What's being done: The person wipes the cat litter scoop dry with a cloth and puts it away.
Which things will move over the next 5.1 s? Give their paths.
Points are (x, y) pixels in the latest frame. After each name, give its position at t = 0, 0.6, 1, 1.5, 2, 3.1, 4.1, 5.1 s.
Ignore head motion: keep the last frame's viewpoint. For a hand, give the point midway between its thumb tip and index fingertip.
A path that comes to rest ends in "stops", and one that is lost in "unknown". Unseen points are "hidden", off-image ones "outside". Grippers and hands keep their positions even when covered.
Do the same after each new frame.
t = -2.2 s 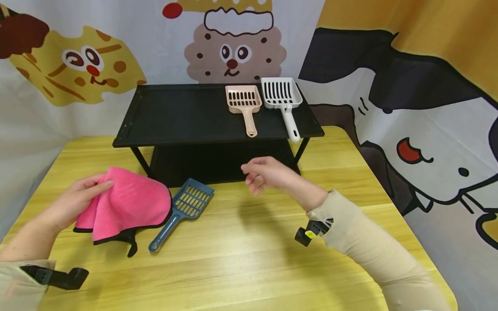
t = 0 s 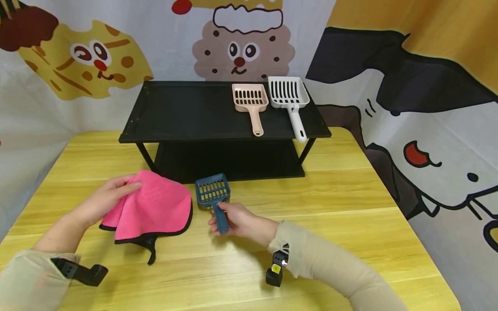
pink cloth with black trim: (150, 206) (149, 199) (150, 188) (185, 190) (202, 191) (183, 172) (198, 186) (184, 184)
blue cat litter scoop: (214, 196) (220, 194) (223, 195) (223, 193) (231, 187) (224, 193) (225, 197) (239, 180)
left hand: (144, 183) (142, 178) (145, 168) (197, 174) (220, 195) (195, 165) (216, 179) (191, 168)
right hand: (215, 209) (229, 203) (235, 204) (235, 201) (239, 193) (242, 203) (236, 204) (249, 200)

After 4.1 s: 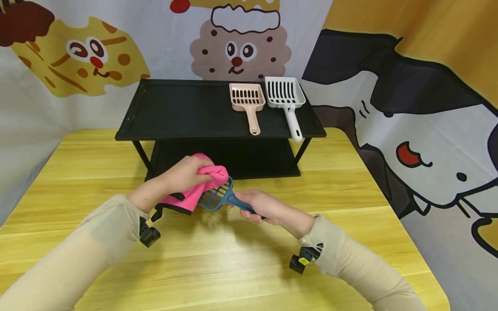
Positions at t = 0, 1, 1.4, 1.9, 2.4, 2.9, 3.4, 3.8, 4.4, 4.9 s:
pink cloth with black trim: (195, 184) (181, 182) (198, 194) (193, 188) (191, 176) (213, 177) (210, 178) (206, 185) (211, 191) (204, 193)
blue cat litter scoop: (222, 195) (236, 179) (233, 179) (229, 185) (232, 192) (225, 200) (229, 200) (236, 203) (232, 199) (242, 193)
left hand: (213, 177) (188, 166) (204, 171) (195, 166) (194, 161) (223, 169) (220, 169) (220, 172) (223, 171) (217, 170)
right hand: (233, 203) (246, 199) (232, 196) (230, 202) (249, 210) (249, 210) (258, 209) (265, 209) (263, 202) (272, 199)

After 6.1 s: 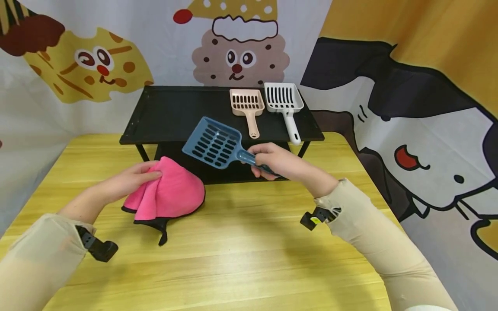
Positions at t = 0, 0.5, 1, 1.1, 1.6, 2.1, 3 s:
pink cloth with black trim: (167, 191) (155, 193) (153, 194) (153, 194) (154, 193) (151, 194) (143, 193)
blue cat litter scoop: (221, 147) (211, 128) (210, 122) (209, 122) (206, 119) (204, 113) (203, 104)
left hand: (165, 172) (154, 172) (151, 174) (150, 173) (151, 173) (147, 173) (140, 172)
right hand: (251, 162) (226, 141) (222, 137) (221, 138) (216, 144) (209, 138) (212, 132)

